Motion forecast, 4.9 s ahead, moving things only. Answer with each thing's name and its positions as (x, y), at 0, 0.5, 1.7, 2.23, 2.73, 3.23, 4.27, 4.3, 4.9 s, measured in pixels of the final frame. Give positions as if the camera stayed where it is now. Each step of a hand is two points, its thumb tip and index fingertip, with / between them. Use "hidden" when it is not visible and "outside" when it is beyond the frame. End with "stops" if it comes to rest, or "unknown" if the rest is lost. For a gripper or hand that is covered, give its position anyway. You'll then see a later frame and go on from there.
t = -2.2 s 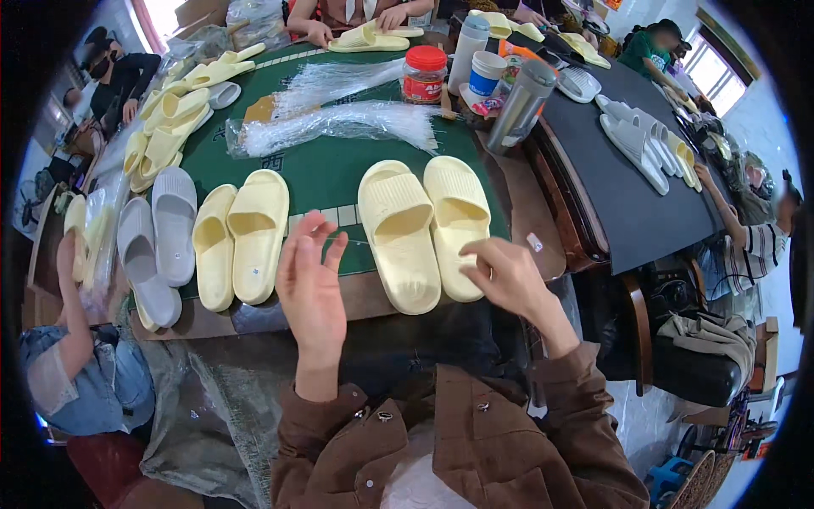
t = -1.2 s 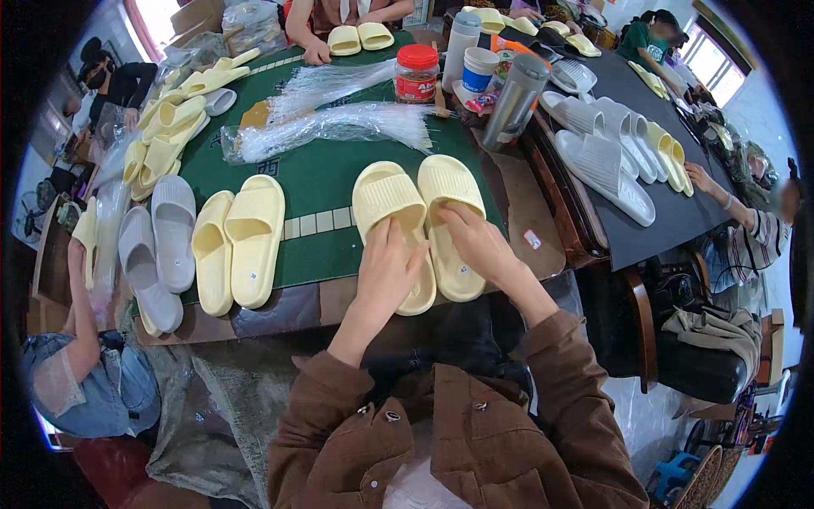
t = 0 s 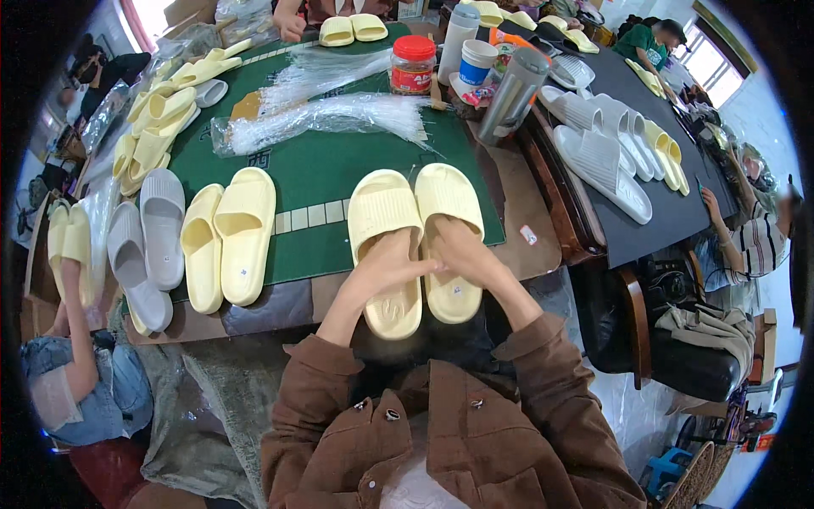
thin clear plastic tie: hidden (417, 167) (424, 159) (415, 162) (411, 166) (414, 147) (411, 157) stops
left hand: (441, 265)/(416, 236) (429, 244)/(409, 239) (436, 239)/(418, 236) (435, 239)/(416, 242) (431, 246)/(409, 232) (409, 148)/(411, 149) (407, 156)/(405, 158) stops
right hand: (436, 244)/(437, 238) (445, 233)/(437, 228) (458, 158)/(459, 154) (425, 152)/(420, 149) (419, 157)/(413, 156) (426, 151)/(417, 143) (419, 161)/(417, 155) stops

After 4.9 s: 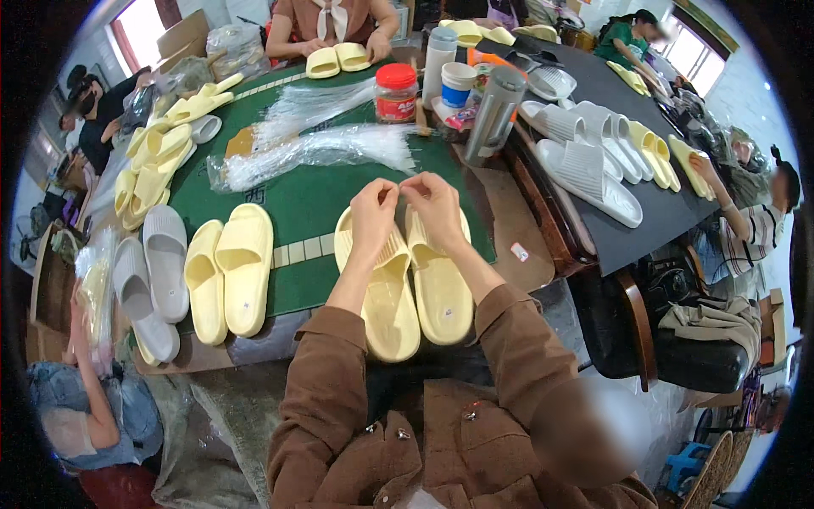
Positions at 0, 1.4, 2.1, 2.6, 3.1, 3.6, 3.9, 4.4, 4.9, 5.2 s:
yellow slipper: (380, 282) (376, 274) (373, 274) (373, 273) (378, 273) (371, 273) (249, 267) (173, 281) (182, 308) (182, 308)
yellow slipper: (440, 272) (440, 272) (437, 266) (436, 266) (437, 266) (435, 272) (322, 251) (218, 255) (211, 259) (211, 259)
gray slipper: (588, 182) (588, 182) (576, 182) (582, 210) (578, 199) (582, 201) (581, 200) (541, 242) (390, 278) (384, 280)
gray slipper: (557, 126) (557, 126) (558, 128) (592, 165) (587, 161) (592, 157) (591, 161) (562, 190) (431, 236) (419, 242)
left hand: (394, 190)/(393, 191) (411, 294)/(406, 257) (419, 290)/(417, 257) (418, 289)/(416, 256) (429, 276)/(416, 248) (415, 278)/(414, 252) (290, 277)/(288, 251) (205, 266)/(198, 244) (270, 271)/(250, 242) (372, 271)/(360, 235)
right hand: (406, 189)/(406, 186) (615, 174)/(615, 160) (580, 158)/(573, 147) (604, 186)/(598, 162) (592, 176)/(590, 158) (597, 177)/(600, 160) (596, 179)/(597, 163) (573, 224)/(565, 198) (405, 247)/(413, 232) (406, 258)/(405, 234)

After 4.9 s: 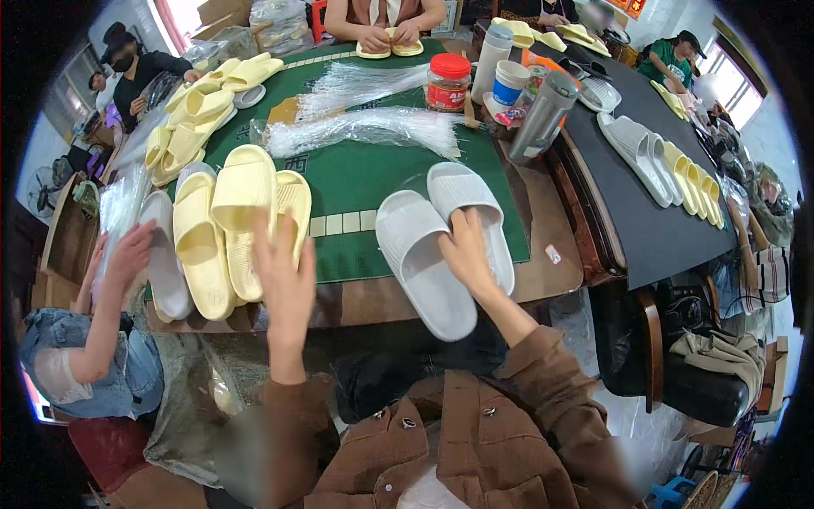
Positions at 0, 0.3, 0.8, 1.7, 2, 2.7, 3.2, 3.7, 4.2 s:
gray slipper: (472, 227) (461, 230) (463, 235) (466, 244) stops
thin clear plastic tie: hidden hidden hidden hidden (461, 162) (472, 168) (469, 161) (618, 192) (572, 290)
left hand: (305, 242)/(288, 210) (408, 254)/(401, 217) (402, 240)/(403, 211) (392, 283)/(394, 274) (417, 297)/(418, 289) (525, 291)/(525, 279) (395, 158)/(389, 138) (385, 154)/(383, 135) (519, 319)/(528, 308)
right hand: (441, 235)/(451, 221) (442, 246)/(443, 221) (472, 192)/(465, 179) (480, 164)/(477, 158) (470, 167)/(475, 165) (500, 176)/(491, 172) (496, 168)/(488, 168) (699, 204)/(697, 190) (650, 251)/(647, 238)

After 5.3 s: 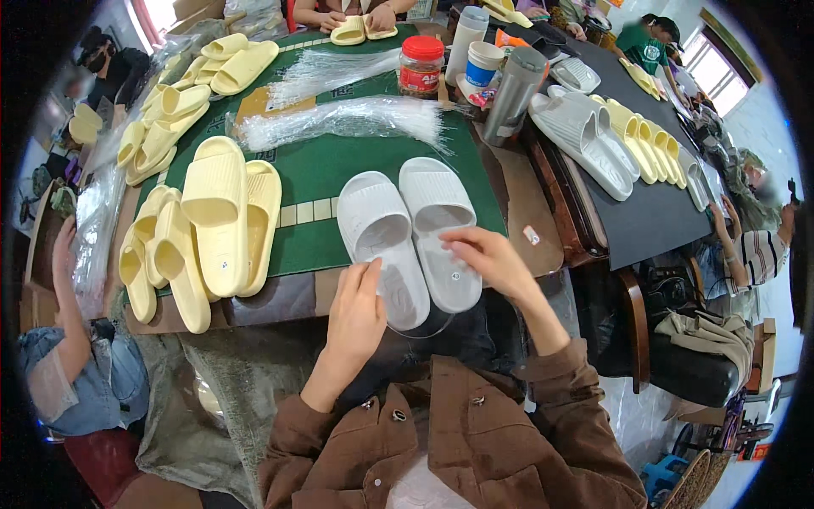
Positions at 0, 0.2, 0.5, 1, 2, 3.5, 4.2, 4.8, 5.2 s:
thin clear plastic tie: (424, 336) (426, 320) (414, 254) (396, 162) (393, 165) (395, 145) (392, 152) stops
left hand: (374, 295)/(376, 263) (377, 288)/(380, 246) (382, 271)/(373, 236) (430, 243)/(402, 230) (422, 233)/(401, 235) (396, 154)/(399, 158) (389, 152)/(391, 155) stops
right hand: (456, 246)/(446, 238) (438, 232)/(435, 216) (422, 220)/(425, 219) (419, 221)/(423, 226) (398, 166)/(402, 165) (406, 153)/(398, 143) (400, 158)/(398, 151) stops

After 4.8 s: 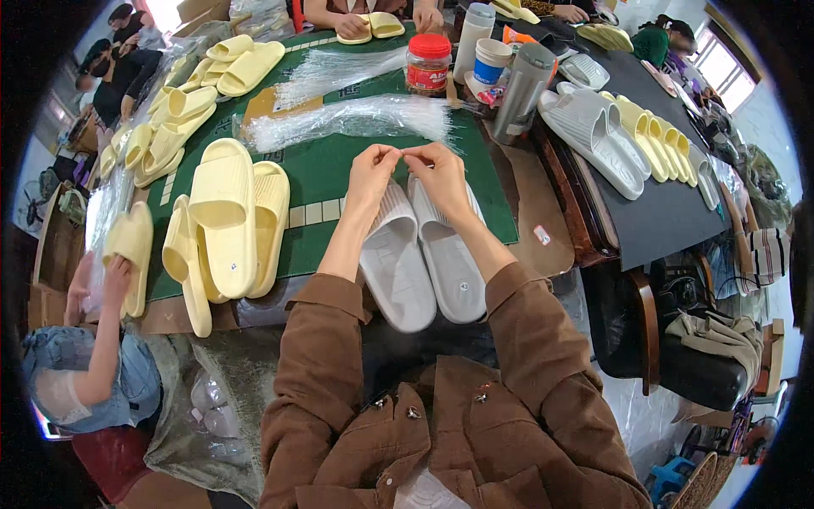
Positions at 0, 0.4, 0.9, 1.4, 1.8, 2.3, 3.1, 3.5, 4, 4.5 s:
gray slipper: (396, 256) (396, 256) (396, 256) (396, 256) (387, 251) (388, 250) (386, 252) (337, 253) stops
gray slipper: (590, 143) (590, 143) (590, 143) (590, 143) (590, 143) (590, 143) (554, 184) (409, 227) stops
gray slipper: (619, 136) (619, 136) (619, 136) (619, 136) (619, 136) (619, 136) (591, 146) (466, 208) (465, 216) (465, 216)
steel thermos with gray lid: (523, 93) (523, 93) (523, 93) (523, 93) (523, 93) (523, 93) (523, 93) (523, 93) (439, 103) (476, 94)
thin clear plastic tie: (402, 151) (403, 153) (402, 162) (402, 158) (398, 159) (400, 169) hidden hidden hidden hidden
left hand: (397, 153)/(400, 155) (399, 153)/(401, 157) (399, 159)/(399, 163) (393, 158)/(393, 155) (424, 237)/(423, 205) (423, 240)/(429, 206) (446, 225)/(432, 194) (357, 225)/(360, 193) (356, 231)/(355, 196) (359, 231)/(353, 200)
right hand: (409, 159)/(407, 151) (409, 158)/(408, 153) (405, 161)/(405, 161) (406, 154)/(407, 153) (412, 149)/(413, 143) (614, 127)/(618, 119) (579, 166)/(588, 166) (446, 215)/(459, 213) (455, 122)/(451, 92) (475, 125)/(498, 89)

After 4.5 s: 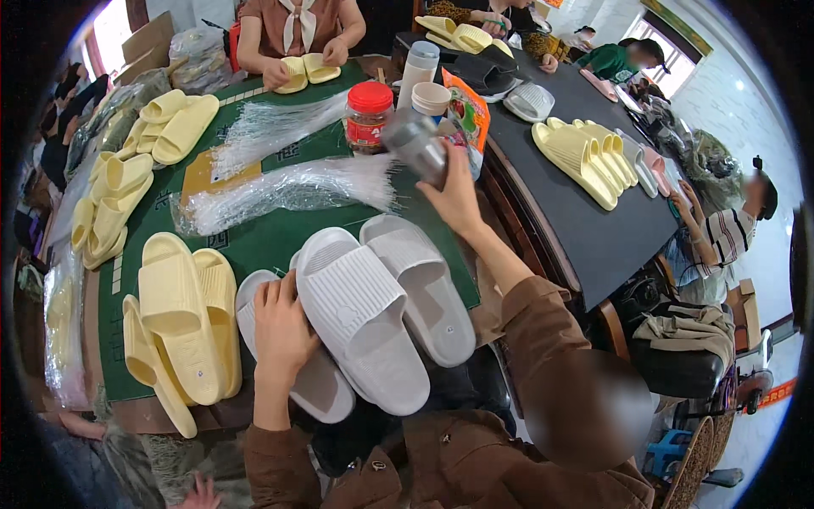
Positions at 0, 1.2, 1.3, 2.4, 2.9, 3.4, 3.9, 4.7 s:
gray slipper: (295, 346) (286, 339) (284, 338) (156, 346) stops
gray slipper: hidden (341, 338) (340, 337) (194, 326) stops
gray slipper: (361, 318) (361, 318) (361, 318) (361, 318) (344, 333) (363, 328) stops
gray slipper: (422, 286) (422, 286) (422, 286) (422, 286) (399, 302) (418, 303) stops
steel thermos with gray lid: (424, 150) (485, 145) stops
thin clear plastic tie: hidden hidden hidden hidden hidden (388, 197) (411, 185) (547, 257)
left hand: (319, 318)/(307, 286) (323, 305)/(320, 283) (322, 304)/(321, 281) (164, 318)/(162, 281) (362, 285)/(350, 247) (364, 253)/(359, 230) (329, 205)/(315, 182) (326, 210)/(313, 187)
right hand: (424, 182)/(446, 140) (415, 207)/(416, 205) (413, 208)/(414, 206) (570, 351)/(571, 345) (415, 273)/(411, 249) (394, 198)/(404, 196) (461, 191)/(463, 201) (645, 247)/(629, 266)

